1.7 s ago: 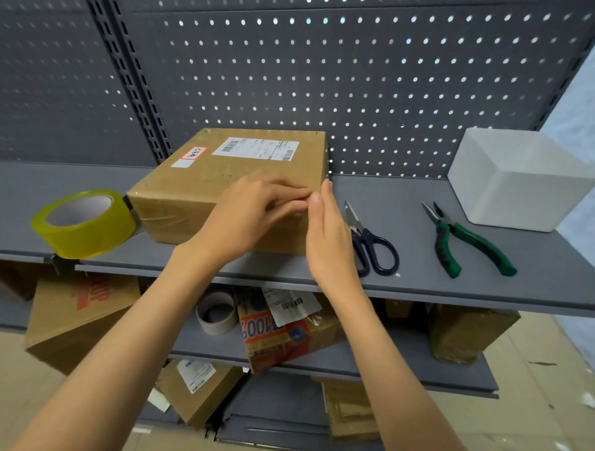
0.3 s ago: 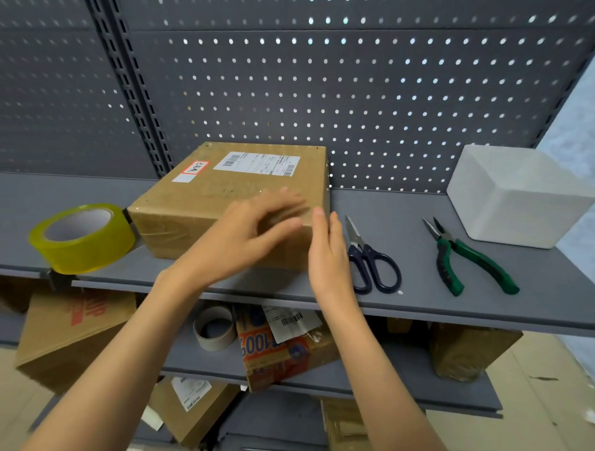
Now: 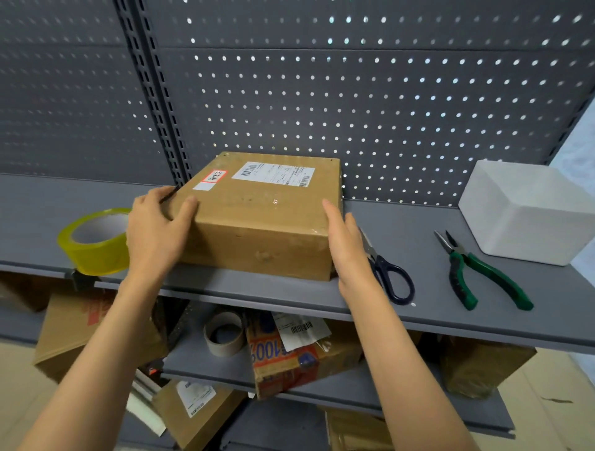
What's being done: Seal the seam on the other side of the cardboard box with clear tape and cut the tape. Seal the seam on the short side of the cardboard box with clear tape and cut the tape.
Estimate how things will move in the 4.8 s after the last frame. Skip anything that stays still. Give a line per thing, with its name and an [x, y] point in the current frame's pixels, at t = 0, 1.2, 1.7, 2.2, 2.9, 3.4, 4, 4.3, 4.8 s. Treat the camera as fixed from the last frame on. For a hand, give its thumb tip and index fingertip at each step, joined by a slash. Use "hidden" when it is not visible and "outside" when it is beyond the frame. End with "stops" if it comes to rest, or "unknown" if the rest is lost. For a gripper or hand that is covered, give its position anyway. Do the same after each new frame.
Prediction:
flat cardboard box with shipping label and red sticker: [258, 212] [207, 34] [209, 57] [254, 56] [266, 188] [257, 214] [258, 214] [256, 215] [265, 215]
left hand: [193, 196]/[171, 185] [260, 191]/[226, 158] [149, 187]/[176, 172] [270, 182]/[199, 143] [186, 196]/[208, 187] [185, 189]/[204, 204] [194, 187]/[208, 198] [184, 186]/[189, 183] [120, 239]/[124, 230]
right hand: [325, 198]/[347, 206] [292, 173]/[351, 141] [356, 133]/[349, 121] [333, 162]/[357, 147] [344, 186]/[391, 182] [329, 216]/[353, 216] [312, 221]/[345, 223] [315, 220]/[351, 216] [260, 235]/[270, 223]

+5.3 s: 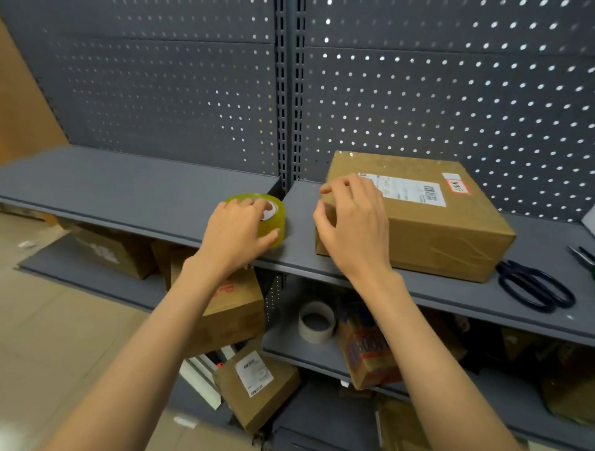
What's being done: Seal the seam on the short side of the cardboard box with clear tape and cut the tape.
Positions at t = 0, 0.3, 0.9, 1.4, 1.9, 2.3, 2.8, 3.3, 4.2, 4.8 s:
yellowish roll of clear tape: [258, 219] [247, 215] [264, 174] [286, 195] [288, 212] [285, 217] [289, 225] [321, 243] [318, 264] [325, 263]
left hand: [280, 224]/[269, 205] [280, 218]/[268, 212] [278, 158]/[278, 176] [301, 174]/[302, 191] [304, 189]/[300, 207] [301, 193]/[307, 195] [313, 207]/[311, 207] [346, 215]/[346, 222] [348, 225]/[345, 247] [346, 232]/[359, 243]
right hand: [325, 201]/[328, 194] [310, 189]/[312, 186] [294, 153]/[286, 139] [298, 171]/[292, 164] [296, 184]/[292, 184] [294, 184]/[284, 178] [302, 179]/[300, 183] [337, 181]/[338, 184] [337, 190]/[339, 198] [332, 178]/[331, 182]

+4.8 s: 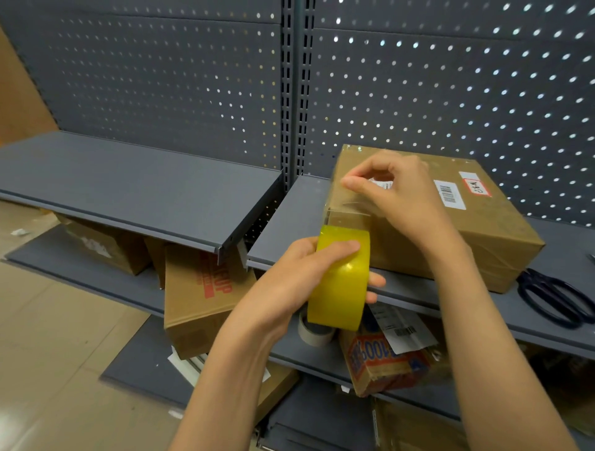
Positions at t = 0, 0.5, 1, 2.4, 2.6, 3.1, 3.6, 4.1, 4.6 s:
yellowish roll of clear tape: [339, 277] [350, 268] [347, 265] [344, 268] [343, 270] [341, 292] stops
left hand: [362, 239]/[374, 252] [366, 219]/[382, 239] [360, 216]/[379, 235] [365, 225]/[367, 244] [369, 223]/[368, 242] [362, 232]/[365, 261] [359, 232]/[365, 259] stops
right hand: [344, 176]/[343, 181] [341, 183]/[341, 187] [337, 190]/[337, 193] [345, 200]/[326, 190] [343, 201]/[325, 190] [341, 202]/[325, 190] [340, 202]/[324, 186] [382, 180]/[368, 186] [567, 234]/[550, 232]

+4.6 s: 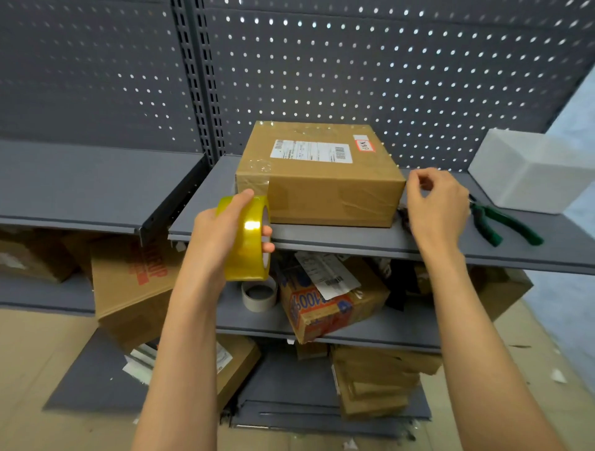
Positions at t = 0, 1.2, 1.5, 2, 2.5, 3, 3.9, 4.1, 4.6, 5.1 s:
dark blue scissors: [404, 219] [421, 164] [420, 146] [335, 188] [325, 212] [298, 205] [299, 205] [299, 205] [299, 207] [297, 210]
right hand: [419, 171]/[412, 172] [421, 174]/[437, 171] [416, 159]/[435, 152] [324, 210]/[354, 187] [315, 229]/[343, 218] [290, 220]/[312, 213] [294, 228]/[317, 216] [296, 227]/[317, 216] [293, 229]/[316, 215] [292, 236]/[311, 215]

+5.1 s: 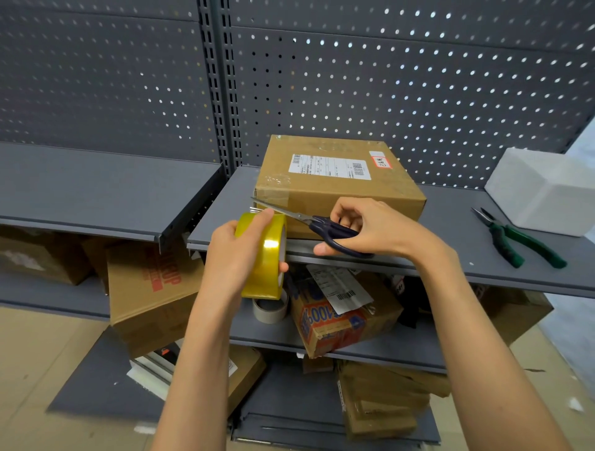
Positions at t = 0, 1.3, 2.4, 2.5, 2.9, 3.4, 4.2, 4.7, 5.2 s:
yellowish roll of clear tape: [261, 256] [285, 264] [348, 239] [353, 224] [282, 169] [199, 180] [204, 190] stops
dark blue scissors: [318, 225] [412, 198] [443, 234] [444, 234] stops
left hand: [273, 204]/[270, 223] [303, 206]/[297, 229] [368, 205]/[368, 208] [375, 195]/[375, 195] [311, 160]/[280, 160] [225, 192]/[212, 171] [240, 162]/[246, 144] [265, 187]/[276, 170] [272, 187]/[284, 169]
right hand: [312, 251]/[330, 230] [391, 218]/[422, 205] [443, 230]/[452, 234] [448, 218]/[451, 220] [415, 150]/[407, 152] [327, 142]/[323, 145] [286, 150]/[283, 164] [295, 182]/[290, 171] [278, 180]/[284, 173]

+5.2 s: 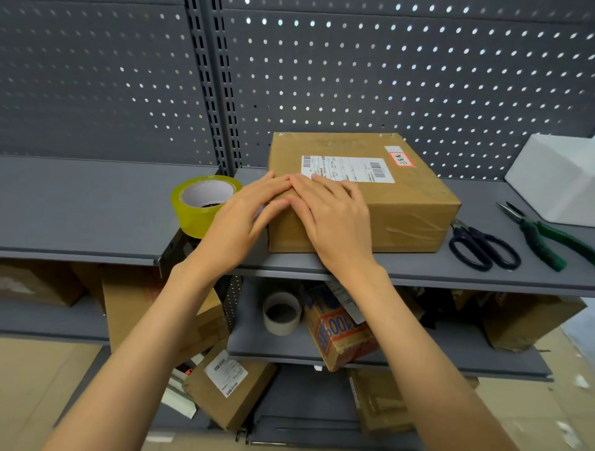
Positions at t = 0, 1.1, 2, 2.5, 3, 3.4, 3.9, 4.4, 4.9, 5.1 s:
flat cardboard box with shipping label and red sticker: [358, 192] [358, 192] [353, 176] [353, 169] [345, 181] [348, 171] [353, 91] [339, 52] [350, 99] [352, 159]
left hand: [287, 199]/[297, 176] [291, 229]/[273, 171] [288, 194]/[272, 171] [277, 196]/[264, 171] [273, 187]/[268, 170] [264, 186]/[255, 158] [198, 128]/[186, 151] [297, 183]/[283, 161] [251, 163]/[266, 155] [269, 175]/[279, 167]
right hand: [293, 190]/[297, 179] [298, 208]/[298, 187] [439, 191]/[423, 187] [436, 189]/[424, 179] [426, 189]/[414, 185] [422, 190]/[412, 182] [434, 168]/[454, 152] [489, 107]/[512, 109] [470, 150]/[447, 144] [456, 178]/[438, 172]

